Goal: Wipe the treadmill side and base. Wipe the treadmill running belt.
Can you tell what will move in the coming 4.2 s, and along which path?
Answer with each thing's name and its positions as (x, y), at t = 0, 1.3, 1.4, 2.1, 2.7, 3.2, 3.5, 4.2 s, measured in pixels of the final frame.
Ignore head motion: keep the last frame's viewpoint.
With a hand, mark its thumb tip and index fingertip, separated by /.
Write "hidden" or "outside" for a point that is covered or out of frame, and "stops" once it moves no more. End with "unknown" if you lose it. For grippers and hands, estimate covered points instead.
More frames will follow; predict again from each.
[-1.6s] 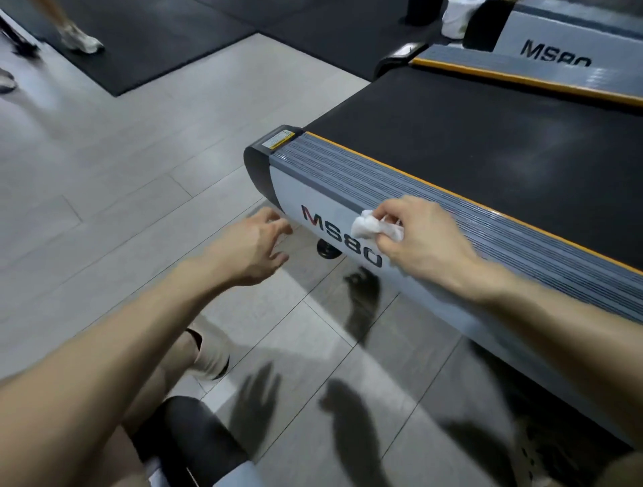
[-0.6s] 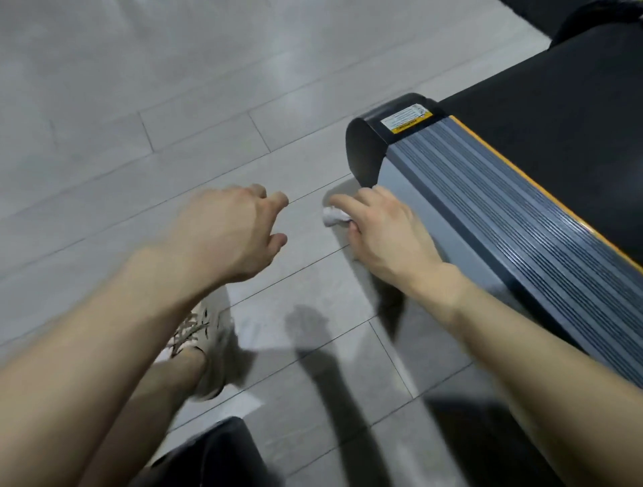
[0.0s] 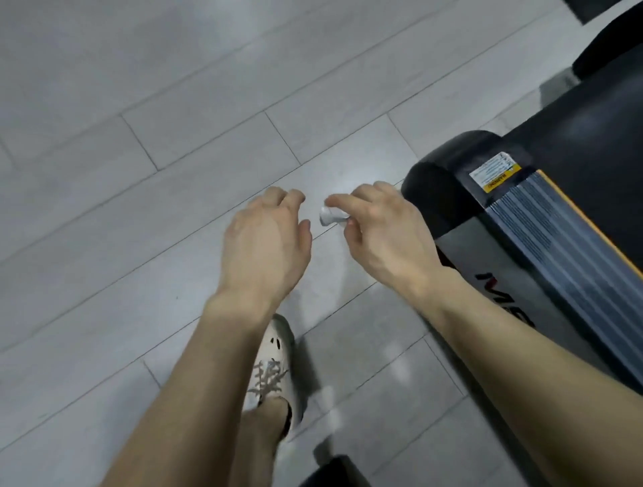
white cleaning wipe: (333, 215) outside hidden hidden hidden hidden hidden outside

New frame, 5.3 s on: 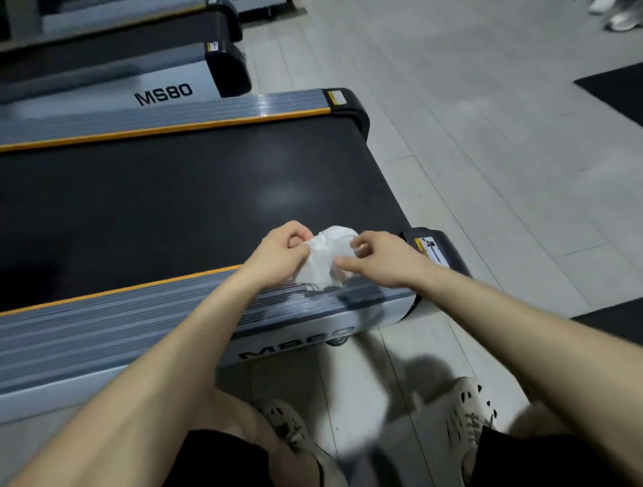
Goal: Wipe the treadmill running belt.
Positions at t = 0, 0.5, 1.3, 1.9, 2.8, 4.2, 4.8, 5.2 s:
white cleaning wipe: (327, 257) (324, 274) (358, 267) (365, 278) (285, 283) (489, 248) (471, 261) (458, 269)
black treadmill end cap with label: (440, 252) (440, 252) (440, 252) (440, 252) (440, 252) (440, 252) (434, 265) (428, 265)
left hand: (300, 250)/(311, 249) (304, 263)/(313, 257) (311, 317)/(302, 251) (264, 333)/(251, 253) (266, 336)/(254, 254) (380, 318)/(370, 237) stops
right hand: (332, 259)/(348, 246) (344, 270)/(346, 268) (347, 295)/(357, 263) (360, 297)/(374, 266) (283, 313)/(288, 279) (508, 267)/(496, 259) (453, 252)/(454, 265) (438, 257)/(456, 260)

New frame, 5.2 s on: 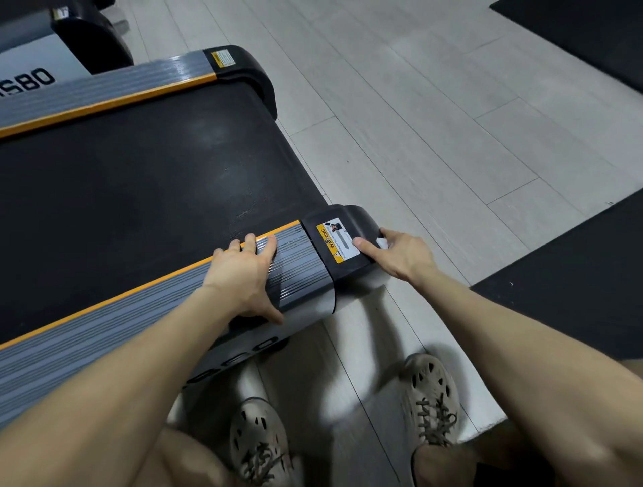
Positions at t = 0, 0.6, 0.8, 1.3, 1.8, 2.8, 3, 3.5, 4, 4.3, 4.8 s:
white cleaning wipe: (382, 243) (396, 256) (395, 255) (393, 256) (388, 253) (252, 249) (119, 304) (118, 341) (121, 350) (260, 285) (62, 389)
black treadmill end cap with label: (348, 246) (360, 240) (357, 241) (351, 242) stops
left hand: (294, 326)/(274, 231) (361, 282)/(336, 201) (356, 283)/(330, 209) (353, 281)/(327, 216) (350, 282)/(319, 211) (140, 399)/(94, 292) (138, 393)/(92, 296) (131, 380)/(89, 293) (129, 389)/(92, 294) (125, 418)/(88, 307) outside
right hand: (354, 236)/(381, 232) (366, 248)/(383, 231) (365, 248)/(382, 231) (364, 248)/(382, 231) (391, 245)/(407, 248) (213, 284)/(242, 243) (115, 350)/(111, 311) (102, 393)/(109, 349) (120, 406)/(105, 359) (251, 326)/(261, 279) (59, 442)/(61, 388)

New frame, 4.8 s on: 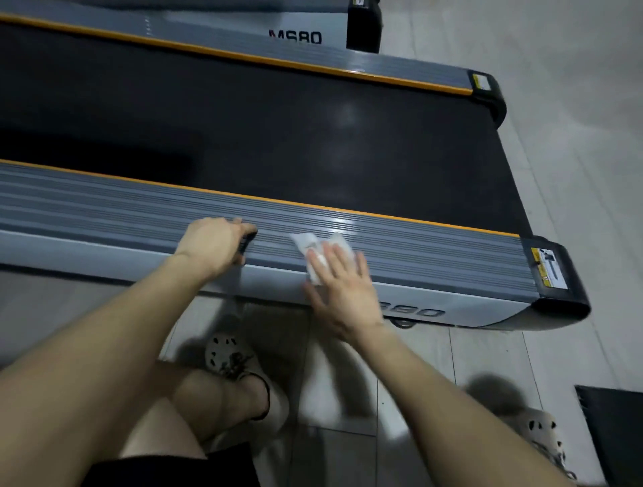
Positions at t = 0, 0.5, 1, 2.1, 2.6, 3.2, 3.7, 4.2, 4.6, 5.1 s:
white cleaning wipe: (323, 251) (263, 237) (391, 237) (246, 204) (362, 219) (242, 203) (283, 230) (154, 225) (291, 244) (157, 220)
left hand: (246, 261)/(256, 226) (251, 254)/(250, 226) (254, 254)/(238, 206) (247, 250)/(224, 203) (257, 257)/(225, 208) (234, 262)/(207, 192) (208, 248)/(196, 202) (142, 239)/(139, 204) (143, 238)/(139, 201) (121, 235)/(119, 197)
right hand: (308, 283)/(317, 251) (241, 268)/(250, 236) (361, 257)/(380, 235) (243, 229)/(242, 204) (333, 247)/(352, 220) (230, 232)/(231, 206) (263, 260)/(279, 230) (122, 263)/(144, 227) (265, 273)/(291, 240) (137, 263)/(157, 221)

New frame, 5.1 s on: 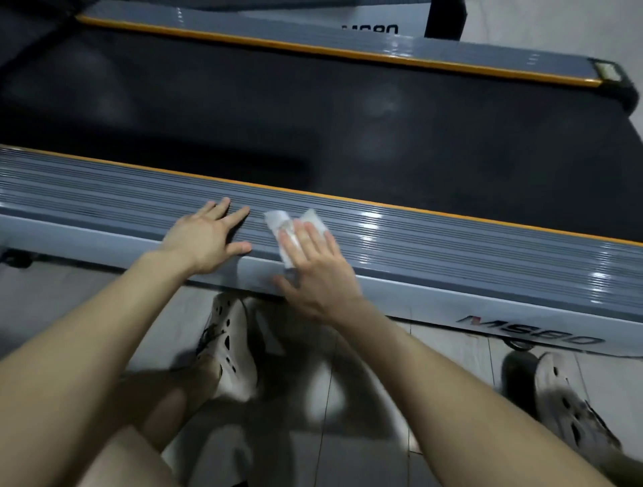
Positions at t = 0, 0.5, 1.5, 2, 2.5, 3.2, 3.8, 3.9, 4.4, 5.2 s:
white cleaning wipe: (294, 229) (295, 194) (339, 174) (301, 266) (332, 215) (279, 311) (351, 234) (347, 228) (364, 223) (354, 232)
left hand: (255, 244)/(248, 203) (253, 239)/(247, 197) (254, 237)/(247, 200) (254, 236)/(247, 200) (254, 236)/(246, 199) (224, 243)/(227, 209) (311, 276)/(345, 209) (315, 277)/(337, 217) (311, 244)/(338, 198) (339, 234)/(335, 223)
right hand: (278, 275)/(291, 230) (271, 220)/(284, 192) (353, 188)/(348, 193) (328, 279)/(307, 281) (362, 232)/(345, 220) (296, 301)/(275, 304) (373, 233)/(361, 223) (369, 226)/(354, 214) (382, 239)/(359, 217) (366, 229)/(356, 214)

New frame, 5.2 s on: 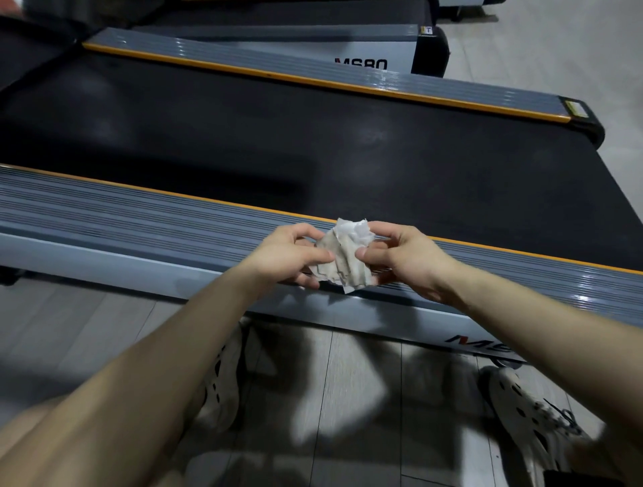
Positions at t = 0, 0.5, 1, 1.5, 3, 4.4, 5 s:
white cleaning wipe: (347, 255) (340, 255) (340, 274) (381, 268) (294, 239) (259, 209) (241, 221)
left hand: (332, 257)/(328, 246) (303, 247)/(334, 238) (335, 281)/(336, 248) (303, 268)/(311, 242) (278, 287)/(295, 210) (218, 259)/(209, 218) (221, 267)/(210, 217)
right hand: (358, 253)/(348, 239) (361, 257)/(352, 236) (375, 249)/(350, 254) (400, 264)/(404, 258) (297, 251)/(296, 241) (266, 212)/(263, 214) (245, 230)/(239, 224)

